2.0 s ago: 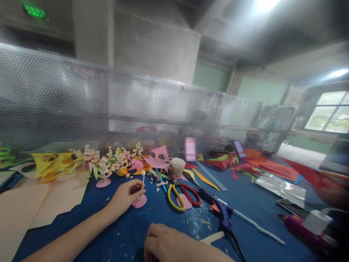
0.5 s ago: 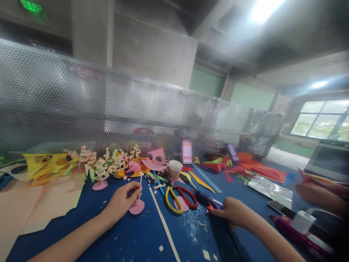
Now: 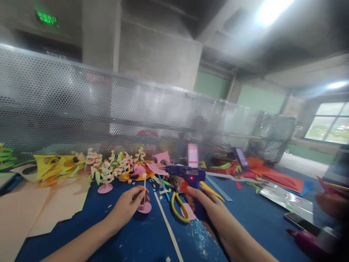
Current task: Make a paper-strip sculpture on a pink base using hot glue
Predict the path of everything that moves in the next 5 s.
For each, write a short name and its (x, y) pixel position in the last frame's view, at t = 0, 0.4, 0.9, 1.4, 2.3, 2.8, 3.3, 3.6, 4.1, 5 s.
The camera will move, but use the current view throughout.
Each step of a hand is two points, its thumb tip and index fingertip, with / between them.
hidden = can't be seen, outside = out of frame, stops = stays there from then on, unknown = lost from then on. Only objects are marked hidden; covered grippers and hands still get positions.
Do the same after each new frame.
blue hot glue gun: (190, 177) (172, 201) (168, 208) (168, 209) (168, 208) (166, 209) (167, 208) (167, 206) (167, 206) (192, 200)
right hand: (187, 186)/(189, 195) (165, 213)/(165, 206) (163, 217)/(161, 209) (162, 218)/(160, 203) (164, 217)/(163, 205) (163, 218)/(162, 207) (163, 216)/(163, 205) (162, 218)/(163, 204) (163, 218)/(165, 204) (189, 206)/(186, 216)

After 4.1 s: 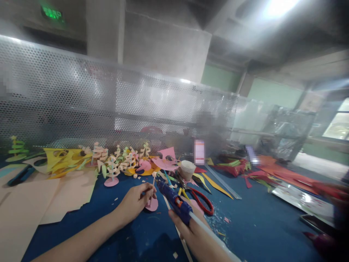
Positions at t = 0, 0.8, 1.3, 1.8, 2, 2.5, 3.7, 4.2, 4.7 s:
blue hot glue gun: (176, 202) (203, 197) (218, 205) (228, 210) (233, 217) stops
left hand: (155, 189)/(157, 195) (154, 189)/(157, 195) (154, 189)/(156, 195) (153, 190)/(155, 195) (153, 190)/(155, 195) (152, 188)/(154, 187) stops
right hand: (171, 213)/(172, 199) (199, 202)/(195, 212) unknown

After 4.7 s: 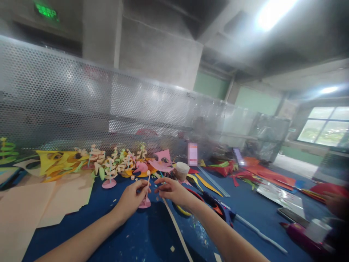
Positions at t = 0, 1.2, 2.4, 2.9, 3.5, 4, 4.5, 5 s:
long cream paper strip: (176, 224) (177, 220) (179, 219) (179, 222) (179, 227) (178, 218) (156, 216) (152, 180)
left hand: (149, 186)/(152, 188) (149, 188)/(151, 188) (149, 188)/(152, 189) (148, 190)/(152, 191) (149, 188)/(151, 193) (150, 194)/(152, 195) (151, 193)/(154, 193) (153, 194)/(157, 197)
right hand: (158, 195)/(154, 186) (154, 178)/(154, 176) (157, 174)/(155, 174) (149, 182)/(151, 181) (150, 179)/(152, 182) (182, 206)/(176, 202) (158, 216)/(159, 221) (154, 179)/(155, 178)

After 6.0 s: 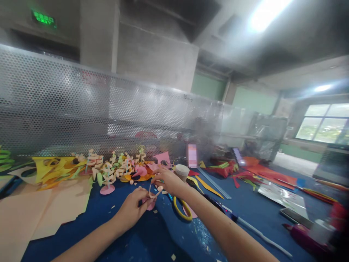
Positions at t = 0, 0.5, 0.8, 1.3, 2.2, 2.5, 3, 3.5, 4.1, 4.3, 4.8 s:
pink round base with stick: (151, 204) (149, 201) (148, 201) (148, 202) (147, 211) (147, 210) (148, 211) (147, 211) (147, 211) (147, 211) (149, 206)
long cream paper strip: (151, 185) (163, 191) (163, 195) (151, 214) (142, 188) (131, 207) (134, 212) (127, 196) (141, 182) (143, 183) (153, 192)
left hand: (154, 199)/(156, 203) (151, 193)/(154, 196) (150, 193)/(154, 195) (150, 196)/(154, 197) (157, 204)/(158, 206) (157, 203)/(159, 204) (157, 203)/(160, 208) (156, 196)/(157, 202) stops
right hand: (156, 183)/(151, 184) (164, 191)/(163, 198) (164, 199)/(161, 194) (155, 213)/(154, 217) (151, 186)/(152, 193) (158, 176)/(153, 174) (139, 204)/(131, 192) (133, 195)/(128, 197) (141, 181)/(138, 181) (142, 177)/(138, 179) (148, 178)/(150, 178)

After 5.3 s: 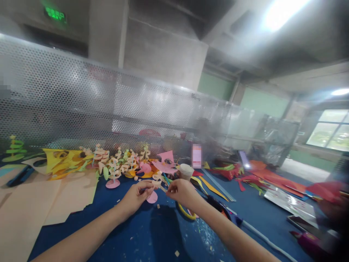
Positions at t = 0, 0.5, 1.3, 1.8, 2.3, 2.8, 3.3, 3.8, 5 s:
pink round base with stick: (152, 196) (153, 197) (152, 198) (147, 201) (151, 202) (157, 203) (156, 204) (154, 201) (154, 199)
long cream paper strip: (162, 189) (160, 184) (161, 189) (161, 190) (168, 199) (168, 203) (170, 207) (171, 203) (162, 180)
blue hot glue gun: (226, 212) (226, 212) (226, 212) (226, 212) (226, 212) (226, 212) (226, 212) (228, 212) (186, 197)
left hand: (156, 189)/(159, 190) (157, 189)/(159, 193) (156, 189)/(156, 190) (156, 189)/(157, 184) (159, 189)/(159, 182) (160, 191)/(160, 183) (161, 193)/(161, 187) (159, 189)/(157, 185) (159, 184)/(158, 181)
right hand: (168, 193)/(168, 194) (160, 188)/(157, 186) (165, 191)/(163, 193) (164, 196)/(161, 189) (162, 186)/(160, 185) (161, 186)/(160, 186) (160, 187)/(160, 188) (220, 206)/(238, 218) (180, 208)/(176, 207)

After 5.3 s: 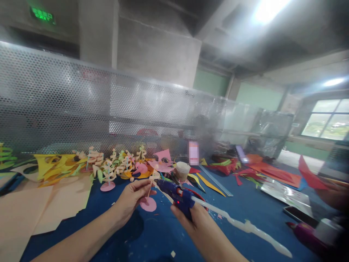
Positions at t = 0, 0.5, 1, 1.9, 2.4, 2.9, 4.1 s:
pink round base with stick: (148, 202) (149, 203) (149, 203) (147, 202) (151, 213) (152, 215) (153, 201)
long cream paper strip: (156, 180) (165, 197) (165, 195) (162, 198) (164, 206) (164, 209) (162, 191)
blue hot glue gun: (177, 196) (177, 196) (176, 195) (235, 193) (226, 212) stops
left hand: (153, 187)/(153, 183) (154, 187)/(154, 182) (154, 187)/(154, 183) (152, 186)/(149, 179) (156, 202)/(151, 193) (154, 211)/(157, 205) (156, 193)/(156, 186)
right hand: (171, 206)/(169, 209) (171, 207)/(170, 205) (171, 208)/(169, 202) (224, 198)/(219, 204) (220, 210)/(233, 224) (171, 233)/(171, 236) (166, 181)/(171, 192)

